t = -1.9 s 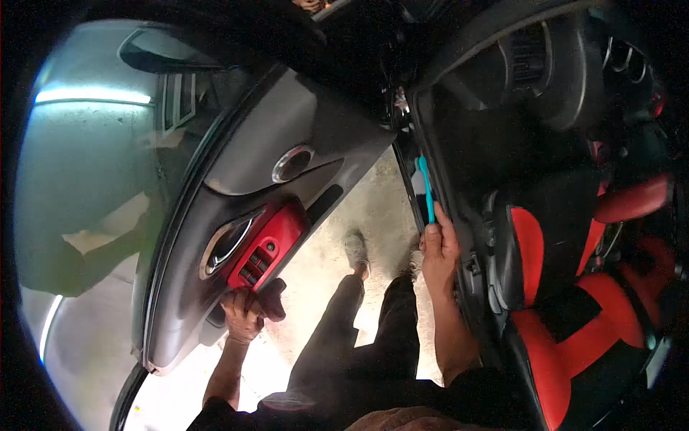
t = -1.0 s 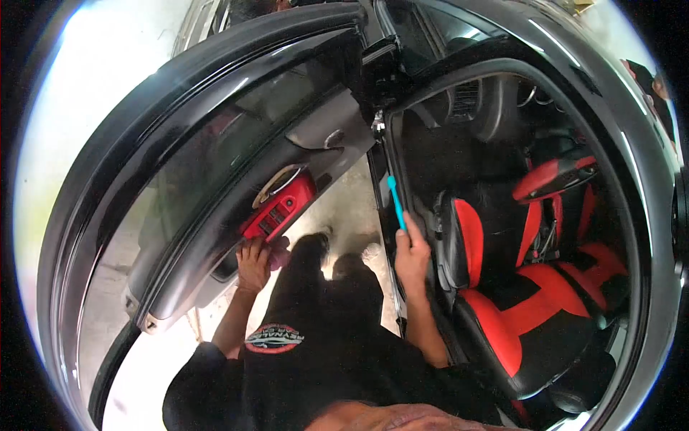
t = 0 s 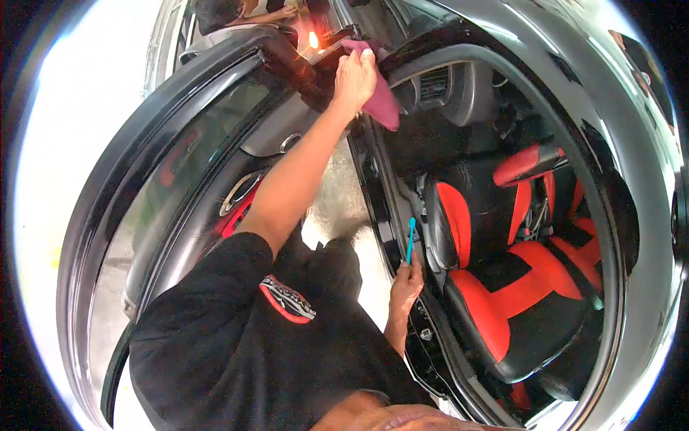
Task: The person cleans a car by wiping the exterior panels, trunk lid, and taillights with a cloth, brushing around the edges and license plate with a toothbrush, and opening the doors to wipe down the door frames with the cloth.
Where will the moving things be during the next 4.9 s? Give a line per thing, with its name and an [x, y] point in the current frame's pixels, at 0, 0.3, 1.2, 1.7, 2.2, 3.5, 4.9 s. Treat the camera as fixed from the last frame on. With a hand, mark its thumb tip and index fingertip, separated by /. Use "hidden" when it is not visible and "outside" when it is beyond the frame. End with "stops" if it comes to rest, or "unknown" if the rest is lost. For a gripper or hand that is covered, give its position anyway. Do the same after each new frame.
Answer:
turquoise toothbrush: [410, 242] [401, 231] [398, 213] [404, 216] [406, 195] outside outside
maroon cloth: [376, 92] [365, 82] [373, 77] [374, 75] [370, 85] hidden hidden
black front car door with mirror: [194, 189] [194, 189] [194, 189] [194, 189] [194, 189] [237, 211] [221, 210]
left hand: [370, 53]/[363, 59] [365, 39]/[362, 43] [365, 40]/[360, 39] [367, 31]/[364, 31] [366, 31]/[362, 34] [324, 166]/[327, 162] [318, 185]/[326, 173]
right hand: [406, 265]/[415, 253] [397, 255]/[405, 242] [397, 240]/[405, 222] [403, 244]/[411, 227] [406, 236]/[417, 211] outside outside

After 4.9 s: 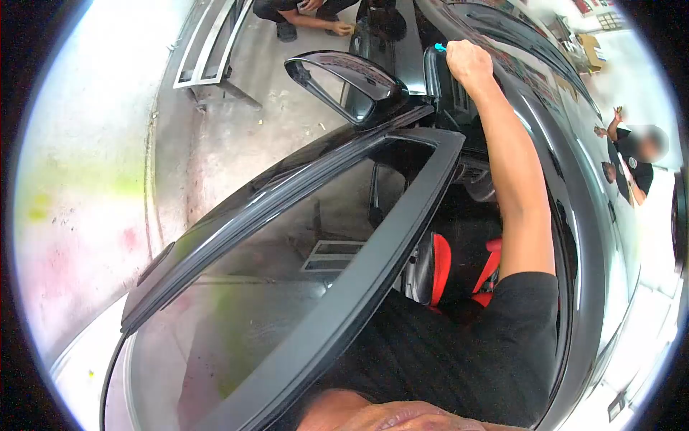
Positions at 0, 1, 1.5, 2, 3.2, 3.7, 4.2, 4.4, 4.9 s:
turquoise toothbrush: [446, 50] [456, 253] [508, 207] [487, 177] [436, 230] [437, 297] [381, 379] [404, 403] [406, 405]
maroon cloth: hidden [471, 186] [467, 168] [457, 181] [443, 112] [513, 235] [447, 333] [423, 365] [408, 389]
black front car door with mirror: [280, 226] [400, 189] stops
left hand: [380, 230]/[384, 220] [480, 169]/[480, 156] [496, 134]/[492, 129] [476, 156]/[474, 153] [458, 81]/[455, 73] [547, 221]/[552, 208] [468, 325]/[469, 323] [445, 357]/[446, 358] [424, 383]/[425, 385]
right hand: [452, 49]/[452, 52] [454, 278]/[461, 264] [491, 227]/[508, 216] [470, 191]/[486, 182] [417, 261]/[433, 249] [414, 314]/[433, 308] [365, 379]/[374, 383] [387, 400]/[397, 406] [388, 402]/[398, 408]

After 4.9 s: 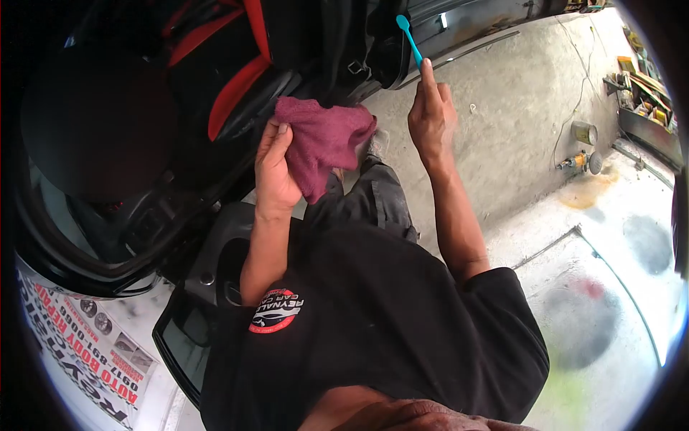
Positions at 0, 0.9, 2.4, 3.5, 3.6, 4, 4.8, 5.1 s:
turquoise toothbrush: [413, 45] [455, 103] [453, 99] [543, 122] [545, 111] [532, 81] [478, 31] [440, 8]
maroon cloth: [321, 138] [403, 36] [348, 78] hidden hidden hidden hidden [51, 232]
left hand: [285, 125]/[291, 111] [415, 61]/[432, 49] [344, 67]/[341, 64] unknown
right hand: [421, 93]/[426, 66] [453, 139]/[461, 119] [459, 135]/[463, 110] [538, 151]/[545, 134] [540, 143]/[547, 123] [532, 123]/[540, 98] [490, 83]/[492, 48] [465, 60]/[460, 23]

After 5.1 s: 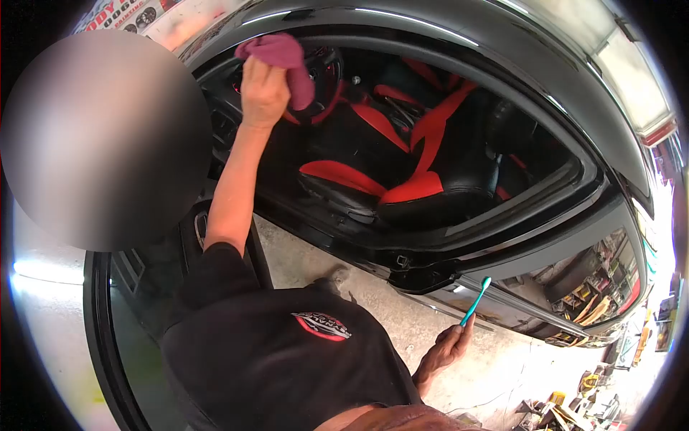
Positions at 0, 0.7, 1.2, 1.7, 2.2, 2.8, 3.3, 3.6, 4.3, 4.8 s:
turquoise toothbrush: [475, 304] [475, 274] [471, 274] [464, 276] [466, 280] [466, 268] [472, 275] [465, 267] [511, 379] outside
maroon cloth: [284, 62] [359, 94] [356, 111] [366, 104] [342, 97] [252, 89] [211, 91] [265, 148] [435, 335] [529, 389]
left hand: [284, 66]/[294, 53] [363, 32]/[365, 22] [354, 29]/[349, 24] [377, 31]/[369, 26] [354, 29]/[349, 23] [404, 45]/[398, 34] [199, 70]/[193, 70] [251, 131]/[246, 125] [443, 331]/[443, 329] [534, 389]/[532, 388]
right hand: [458, 329]/[473, 315] [462, 302]/[476, 286] [458, 302]/[471, 286] [453, 304]/[465, 288] [454, 306]/[466, 290] [455, 297]/[468, 279] [461, 302]/[472, 285] [457, 299]/[465, 281] [503, 399]/[513, 388] outside

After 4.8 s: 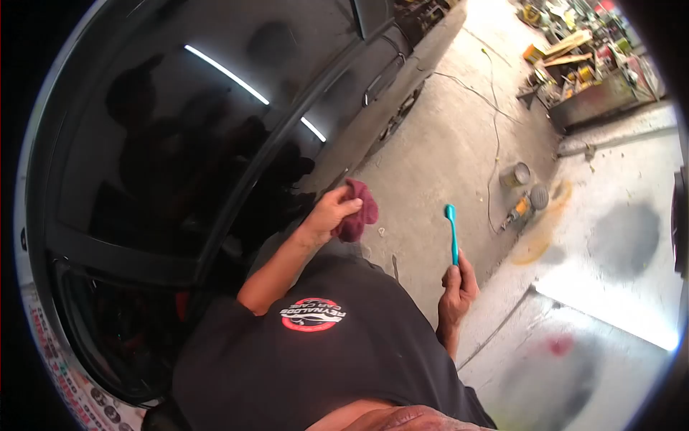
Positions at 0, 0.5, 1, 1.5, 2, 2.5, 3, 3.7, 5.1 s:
turquoise toothbrush: [453, 238] [483, 111] [476, 57] [490, 40] [484, 55] [508, 83] [485, 70] [486, 88] [434, 116]
maroon cloth: [357, 209] [404, 126] [412, 99] [417, 84] [411, 88] [469, 142] [508, 149] [583, 170] [605, 311]
black rear car door: [253, 162] [253, 162] [253, 162] [253, 162] [278, 158] [306, 188] [384, 304] [421, 276] [374, 343]
left hand: [361, 200]/[366, 194] [402, 116]/[410, 114] [391, 84]/[401, 84] [392, 74]/[396, 70] [381, 82]/[388, 79] [445, 138]/[443, 125] [493, 230]/[483, 226] [561, 153]/[579, 171] [594, 316]/[595, 330]
right hand: [452, 267]/[456, 250] [489, 135]/[490, 121] [491, 70]/[486, 62] [504, 48]/[498, 45] [499, 60]/[492, 57] [522, 89]/[515, 87] [499, 71]/[491, 69] [497, 82]/[489, 82] [448, 104]/[438, 105]

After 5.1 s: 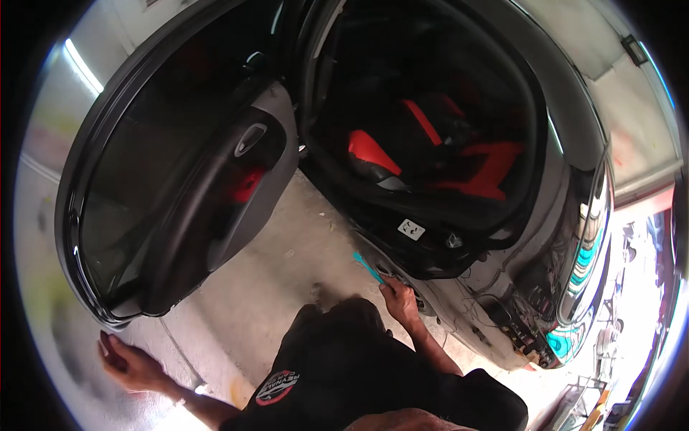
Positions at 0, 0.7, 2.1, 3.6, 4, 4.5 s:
turquoise toothbrush: [370, 269] [405, 234] [381, 169] [392, 156] [380, 157] [384, 155]
maroon cloth: [111, 353] [123, 139] [329, 2] outside outside [349, 19]
left hand: [111, 331]/[100, 332] [110, 164]/[86, 132] outside outside outside [346, 17]/[347, 13]
right hand: [381, 287]/[383, 277] [420, 251]/[416, 242] [393, 186]/[392, 177] [406, 172]/[403, 164] [394, 172]/[391, 164] [400, 170]/[396, 162]

